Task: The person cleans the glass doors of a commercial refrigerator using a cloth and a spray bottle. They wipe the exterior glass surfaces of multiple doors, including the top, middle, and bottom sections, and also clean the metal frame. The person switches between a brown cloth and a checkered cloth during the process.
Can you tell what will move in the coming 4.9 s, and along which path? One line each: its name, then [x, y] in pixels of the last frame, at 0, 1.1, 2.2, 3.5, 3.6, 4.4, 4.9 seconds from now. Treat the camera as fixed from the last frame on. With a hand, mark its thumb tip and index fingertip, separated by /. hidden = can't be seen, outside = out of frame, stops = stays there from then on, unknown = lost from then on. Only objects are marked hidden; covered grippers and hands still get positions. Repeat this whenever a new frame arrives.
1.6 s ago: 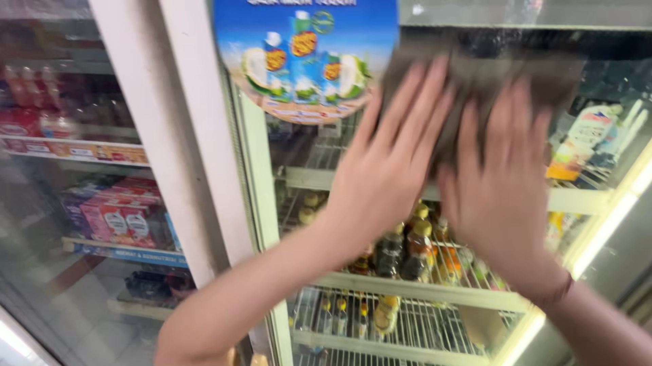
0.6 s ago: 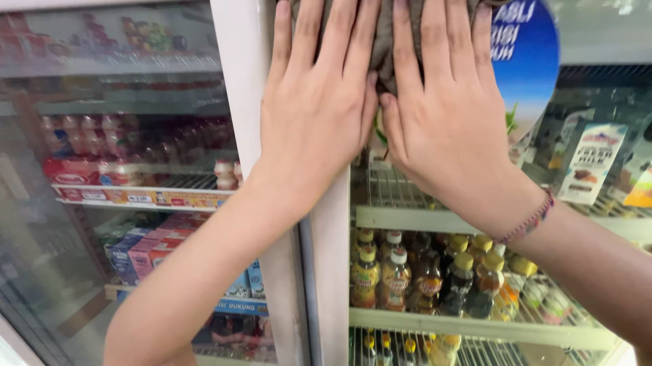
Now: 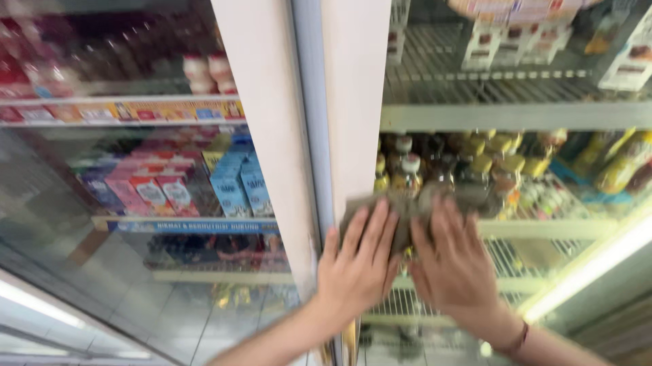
brown cloth: [416, 211] [507, 159] [522, 289] [641, 265] [601, 302] outside [634, 310]
left hand: [398, 246]/[392, 204] [478, 188]/[486, 145] [518, 301]/[515, 278] [628, 285]/[637, 258] [589, 313]/[599, 289] outside [630, 323]/[640, 298]
right hand: [409, 255]/[420, 213] [521, 187]/[533, 151] [538, 307]/[537, 283] [634, 287]/[644, 263] [607, 317]/[609, 297] outside [628, 326]/[633, 302]

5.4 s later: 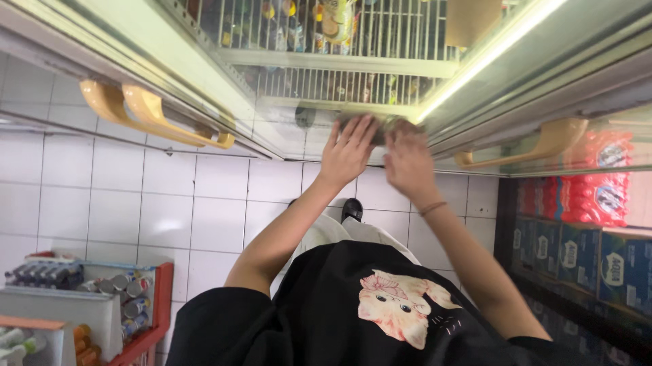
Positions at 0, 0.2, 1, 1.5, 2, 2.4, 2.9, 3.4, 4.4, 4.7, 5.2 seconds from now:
brown cloth: [380, 128] [368, 126] [315, 114] [264, 89] [201, 63] [205, 32] [255, 112] [277, 130] [264, 127] [328, 124] [333, 107]
left hand: [372, 142]/[377, 118] [367, 140]/[363, 117] [312, 127]/[304, 104] [255, 99]/[249, 78] [224, 79]/[198, 51] [198, 56]/[180, 21] [253, 123]/[246, 113] [277, 137]/[271, 130] [296, 134]/[278, 119] [333, 135]/[344, 133] [337, 121]/[336, 109]
right hand: [390, 151]/[394, 129] [373, 150]/[375, 128] [322, 140]/[318, 110] [271, 125]/[272, 88] [197, 134]/[216, 65] [205, 130]/[225, 46] [247, 150]/[262, 120] [274, 159]/[284, 136] [340, 156]/[355, 151] stops

